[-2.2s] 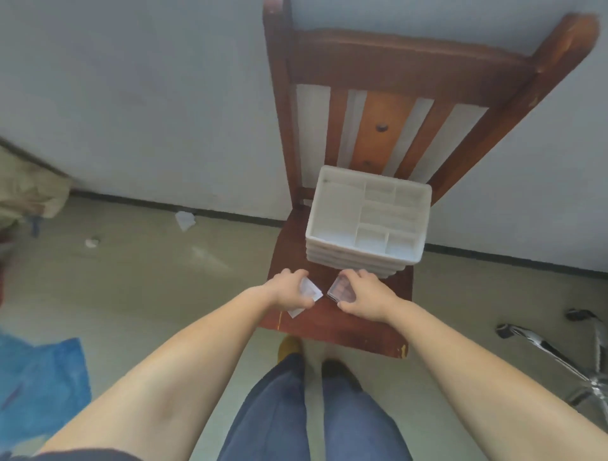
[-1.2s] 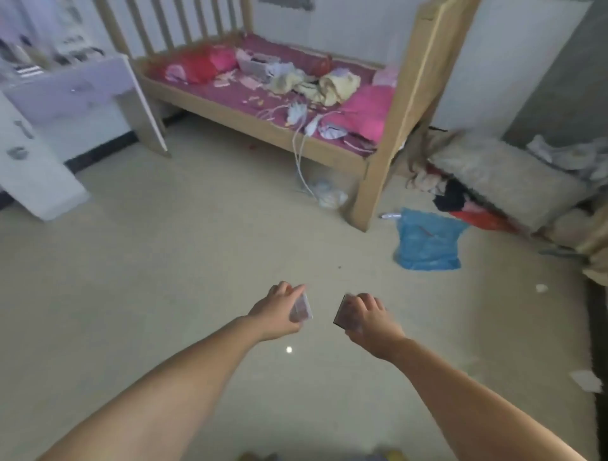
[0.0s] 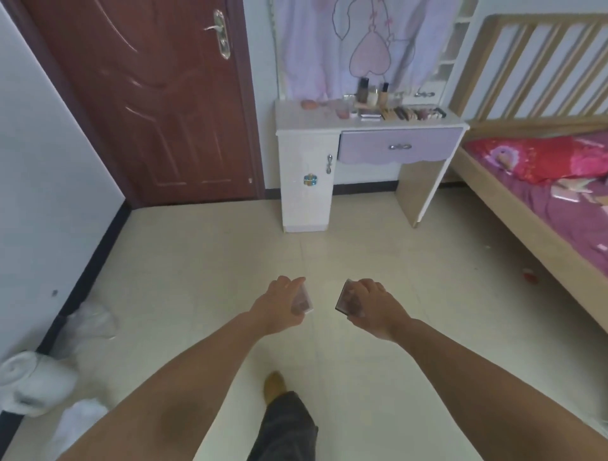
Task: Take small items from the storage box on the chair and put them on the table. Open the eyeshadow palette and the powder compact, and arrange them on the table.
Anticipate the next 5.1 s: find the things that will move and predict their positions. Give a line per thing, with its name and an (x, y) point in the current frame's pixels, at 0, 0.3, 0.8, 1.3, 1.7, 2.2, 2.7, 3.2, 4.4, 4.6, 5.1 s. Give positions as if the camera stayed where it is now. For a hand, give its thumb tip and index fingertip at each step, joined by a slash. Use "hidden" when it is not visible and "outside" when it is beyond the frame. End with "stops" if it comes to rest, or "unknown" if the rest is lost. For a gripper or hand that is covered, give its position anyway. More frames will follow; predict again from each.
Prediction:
clear pale eyeshadow palette: (302, 300) (290, 191) (318, 122) (316, 97) (316, 97) (318, 93) (319, 89) hidden hidden hidden hidden
dark nine-pan eyeshadow palette: (349, 298) (330, 207) (343, 140) (333, 114) (329, 119) (331, 117) (331, 117) hidden hidden hidden hidden
left hand: (301, 311)/(301, 276) (291, 217)/(293, 196) (316, 146)/(314, 139) (316, 120)/(314, 111) (316, 117)/(316, 111) (329, 104)/(330, 96) (406, 115)/(415, 106) (471, 224)/(495, 226) unknown
right hand: (350, 315)/(350, 285) (329, 220)/(333, 201) (344, 149)/(344, 138) (335, 121)/(333, 114) (331, 127)/(328, 121) (343, 107)/(346, 108) (419, 119)/(430, 131) (461, 252)/(482, 268) unknown

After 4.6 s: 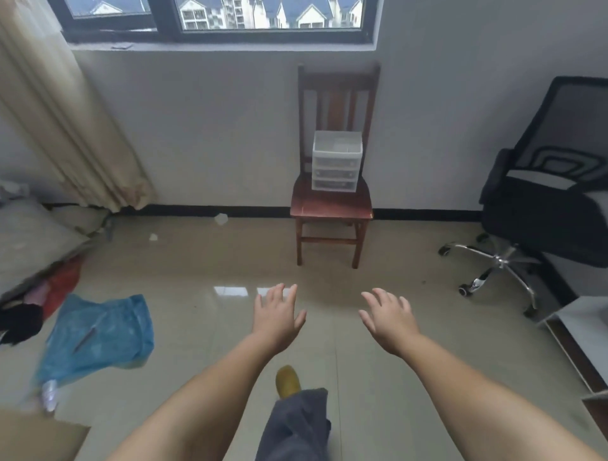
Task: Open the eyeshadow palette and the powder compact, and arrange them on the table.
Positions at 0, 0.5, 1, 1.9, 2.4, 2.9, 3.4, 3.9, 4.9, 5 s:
peach four-pan eyeshadow palette: hidden hidden hidden (326, 170) (330, 191) (329, 187) (327, 200) (326, 186) (286, 180) (288, 199)
silver square mirrored compact: hidden hidden hidden (342, 189) (339, 192) (341, 184) (341, 198) (340, 186) (292, 168) (288, 182)
left hand: (303, 306)/(292, 281) (311, 189)/(307, 178) (324, 155)/(324, 144) (317, 169)/(324, 154) (324, 193)/(329, 188) (329, 190)/(328, 180) (327, 201)/(324, 194) (325, 189)/(323, 179) (296, 184)/(272, 181) (300, 201)/(274, 202)
right hand: (362, 308)/(364, 291) (347, 202)/(351, 198) (338, 173)/(341, 175) (336, 203)/(334, 199) (341, 192)/(339, 191) (338, 185)/(341, 179) (338, 196)/(340, 194) (338, 186)/(339, 182) (299, 164)/(288, 164) (298, 178)/(288, 180)

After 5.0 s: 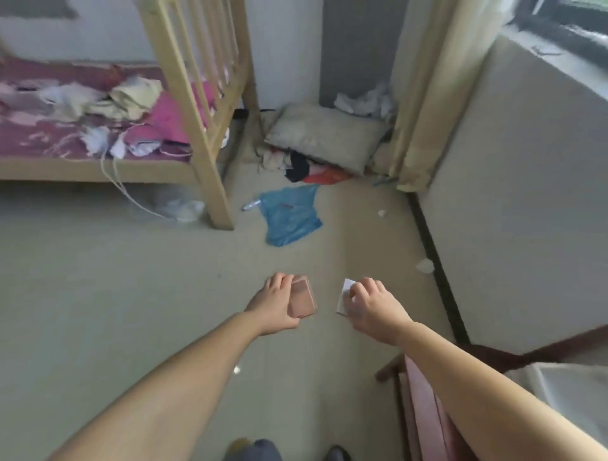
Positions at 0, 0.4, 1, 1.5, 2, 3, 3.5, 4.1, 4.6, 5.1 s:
peach four-pan eyeshadow palette: (301, 298) (58, 386) outside outside outside outside outside outside outside outside
silver square mirrored compact: (348, 298) (126, 348) outside outside outside outside outside outside stops
left hand: (301, 317)/(295, 279) (65, 411)/(44, 368) outside outside outside outside outside outside outside outside
right hand: (357, 311)/(356, 298) (138, 359)/(136, 339) outside outside outside outside outside outside outside outside

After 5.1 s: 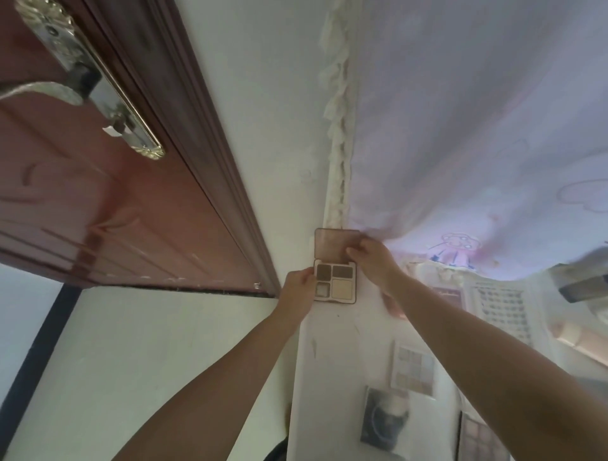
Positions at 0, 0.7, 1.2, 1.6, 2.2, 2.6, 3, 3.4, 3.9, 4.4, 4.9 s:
silver square mirrored compact: (385, 419) (375, 416) (358, 391) (350, 385) (347, 375) (343, 362) (343, 357) (352, 369) (353, 375) (358, 365) (346, 366)
left hand: (314, 278)/(321, 287) (357, 396)/(374, 387) (349, 362)/(383, 372) (344, 347)/(368, 355) (341, 336)/(364, 348) (338, 326)/(358, 339) (340, 321)/(359, 334) (348, 318)/(371, 336) (347, 322)/(369, 336) (353, 330)/(374, 344) (347, 342)/(368, 350)
right hand: (349, 250)/(347, 251) outside/(391, 430) (346, 422)/(350, 380) (334, 404)/(343, 372) (322, 389)/(337, 364) (324, 382)/(338, 359) (322, 352)/(333, 339) (327, 347)/(336, 333) (331, 360)/(345, 348) (341, 375)/(348, 341) (354, 376)/(354, 345)

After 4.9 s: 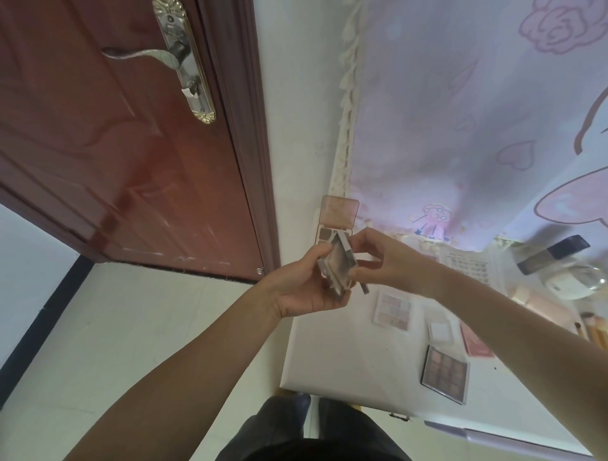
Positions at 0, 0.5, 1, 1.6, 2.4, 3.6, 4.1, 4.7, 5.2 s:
clear pale eyeshadow palette: (392, 310) (392, 310) (392, 310) (392, 310) (392, 310) (392, 310) (384, 303) (405, 268) (371, 242)
silver square mirrored compact: (340, 264) (332, 296) (321, 284) (324, 284) stops
round pink powder compact: (391, 256) (391, 256) (391, 256) (391, 256) (385, 249) (314, 339) (308, 335) stops
left hand: (342, 245)/(357, 261) (320, 289)/(334, 282) (300, 291)/(314, 282) (308, 287)/(321, 279) (379, 251)/(389, 253) (297, 325)/(299, 321) (377, 308)/(375, 303) (389, 256)/(411, 266) (361, 251)/(366, 254)
right hand: (345, 271)/(347, 252) (346, 251)/(342, 262) (328, 244)/(322, 246) (340, 286)/(335, 280) (382, 265)/(382, 241) (334, 292)/(329, 288) (388, 324)/(391, 305) (421, 228)/(415, 234) (376, 212)/(374, 214)

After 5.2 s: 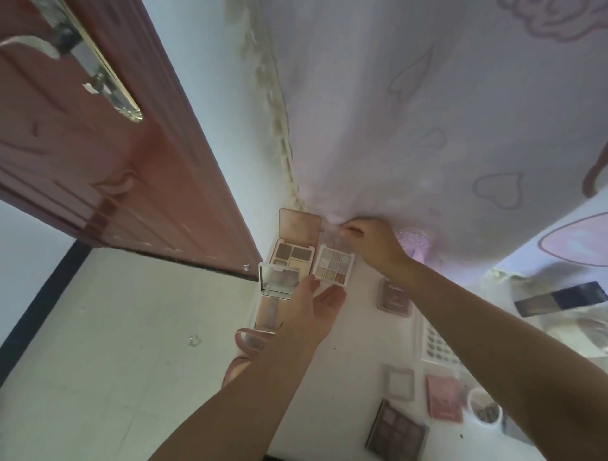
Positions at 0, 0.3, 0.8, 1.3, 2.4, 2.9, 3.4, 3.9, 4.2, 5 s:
clear pale eyeshadow palette: (333, 266) (333, 266) (333, 266) (333, 266) (332, 265) (333, 267) (335, 272) (352, 278) (350, 283) (333, 269)
small mauve square eyeshadow palette: (394, 298) (394, 298) (387, 298) (348, 325) (345, 322) (346, 325) (358, 341) (352, 343) stops
left hand: (320, 276)/(325, 280) (333, 286)/(339, 289) (362, 297)/(371, 300) (343, 303)/(359, 313) (347, 299)/(332, 283) (346, 302)/(337, 289) (338, 323)/(334, 318) (334, 268)/(359, 270) (338, 272)/(359, 275) (318, 287)/(324, 291)
right hand: (341, 231)/(341, 232) (392, 241)/(391, 246) (382, 311)/(386, 291) (343, 301)/(348, 294) (337, 279)/(339, 259) (337, 285)/(341, 265) (339, 289)/(342, 268) (356, 294)/(358, 271) (366, 271)/(362, 265) (361, 244)/(360, 242)

